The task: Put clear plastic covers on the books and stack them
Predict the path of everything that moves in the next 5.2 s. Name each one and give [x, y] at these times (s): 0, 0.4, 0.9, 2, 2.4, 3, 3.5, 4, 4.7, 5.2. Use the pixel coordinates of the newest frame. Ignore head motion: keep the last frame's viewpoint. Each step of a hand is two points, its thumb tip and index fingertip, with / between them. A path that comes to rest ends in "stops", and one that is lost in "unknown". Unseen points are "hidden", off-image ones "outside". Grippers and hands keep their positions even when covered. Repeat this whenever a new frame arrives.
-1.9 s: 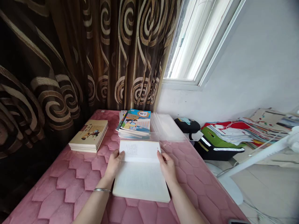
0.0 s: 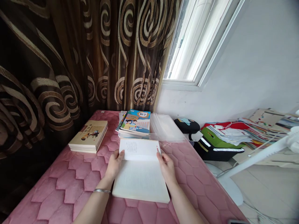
right hand: [157, 153]/[159, 161] [157, 153]/[158, 160] [157, 153]/[158, 160] [157, 153]/[157, 158] [158, 153]/[158, 159] [157, 153]/[157, 153] [158, 153]/[157, 157] stops

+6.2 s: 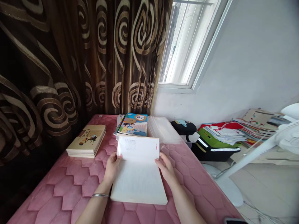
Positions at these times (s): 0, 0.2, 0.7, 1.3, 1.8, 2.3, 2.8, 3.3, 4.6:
beige illustrated paperback book: [138, 169] [139, 168] [139, 169] [139, 169] [139, 168] [135, 192] [137, 195] [136, 195] [135, 191]
left hand: [123, 154]/[121, 157] [123, 154]/[121, 156] [124, 155]/[121, 157] [147, 203]/[145, 184] [142, 202]/[147, 189] outside [136, 207]/[134, 182] [137, 205]/[133, 182] [128, 170]/[125, 159]
right hand: [155, 158]/[154, 159] [155, 156]/[155, 160] [156, 157]/[157, 162] [154, 157]/[152, 157] [155, 158]/[153, 159] [153, 175]/[149, 168] [151, 173]/[154, 170] [134, 179]/[134, 167] [135, 177]/[135, 167]

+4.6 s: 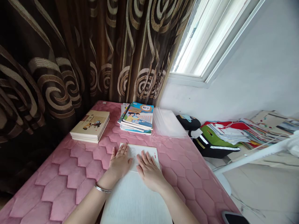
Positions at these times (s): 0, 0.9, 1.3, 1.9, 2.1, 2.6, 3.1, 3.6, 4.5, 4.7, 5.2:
left hand: [130, 158]/[128, 147] [130, 156]/[121, 143] [141, 158]/[141, 148] [137, 161]/[138, 147] [135, 158]/[136, 145] [127, 153]/[123, 142] [135, 155]/[138, 144] [135, 155]/[137, 144] [127, 173]/[127, 162] stops
right hand: [137, 166]/[138, 156] [143, 156]/[149, 147] [144, 157]/[149, 147] [132, 151]/[134, 144] [134, 153]/[138, 145] [145, 155]/[153, 147] [144, 155]/[150, 146] [139, 153]/[144, 144] [121, 155]/[128, 148] [116, 153]/[122, 148] [116, 148]/[122, 143]

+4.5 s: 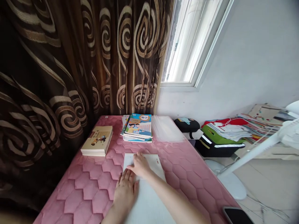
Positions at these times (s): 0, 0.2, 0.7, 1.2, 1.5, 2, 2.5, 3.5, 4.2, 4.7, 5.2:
left hand: [135, 181]/[134, 171] [136, 181]/[134, 170] [135, 181]/[134, 171] [135, 181]/[134, 170] [135, 180]/[134, 171] [134, 181]/[133, 170] [135, 180]/[134, 170] [171, 186]/[162, 173] stops
right hand: [128, 164]/[133, 157] [123, 163]/[128, 158] [123, 159]/[127, 154] [123, 152]/[129, 152] [124, 167]/[127, 155] [125, 151]/[129, 150] [156, 178]/[153, 168] [159, 159]/[163, 156] [159, 158]/[162, 156] [157, 157]/[162, 154] [146, 160]/[146, 153]

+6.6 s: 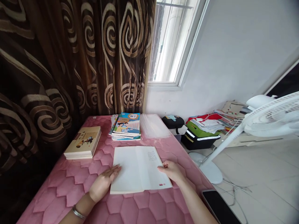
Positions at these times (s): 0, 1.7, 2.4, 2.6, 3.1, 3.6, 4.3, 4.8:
beige illustrated paperback book: [139, 169] [126, 168] [127, 169] [127, 169] [127, 169] [135, 166] stops
left hand: [112, 175]/[122, 170] [114, 171]/[116, 173] [110, 179]/[111, 181] [110, 179]/[111, 181] [111, 177]/[112, 176] [121, 174]/[122, 173] [125, 173]/[128, 165] [135, 176]/[132, 163]
right hand: [159, 167]/[162, 169] [120, 170]/[123, 158] [112, 156]/[113, 149] [111, 159]/[114, 150] [135, 160]/[139, 152] [145, 159]/[147, 155] [145, 178]/[146, 165] [144, 179]/[145, 165]

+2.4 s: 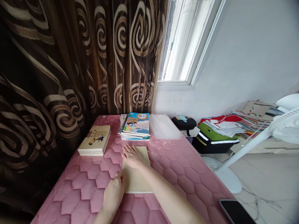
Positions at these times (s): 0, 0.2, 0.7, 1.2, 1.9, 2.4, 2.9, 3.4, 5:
beige illustrated paperback book: [137, 169] [137, 169] [137, 168] [145, 166] [147, 165] [147, 166] [148, 166] [148, 167] [140, 164]
left hand: [120, 177]/[121, 178] [120, 176]/[122, 178] [121, 175]/[122, 174] [131, 173]/[132, 171] [135, 172]/[137, 164] [145, 175]/[142, 162] [145, 175]/[142, 163] [145, 176]/[141, 164] [157, 178]/[158, 166]
right hand: [122, 154]/[122, 148] [121, 157]/[124, 148] [145, 160]/[149, 152] [155, 159]/[156, 155] [155, 178]/[156, 166] [154, 180]/[155, 166] [145, 153]/[143, 145] [132, 153]/[130, 147] [148, 154]/[144, 154]

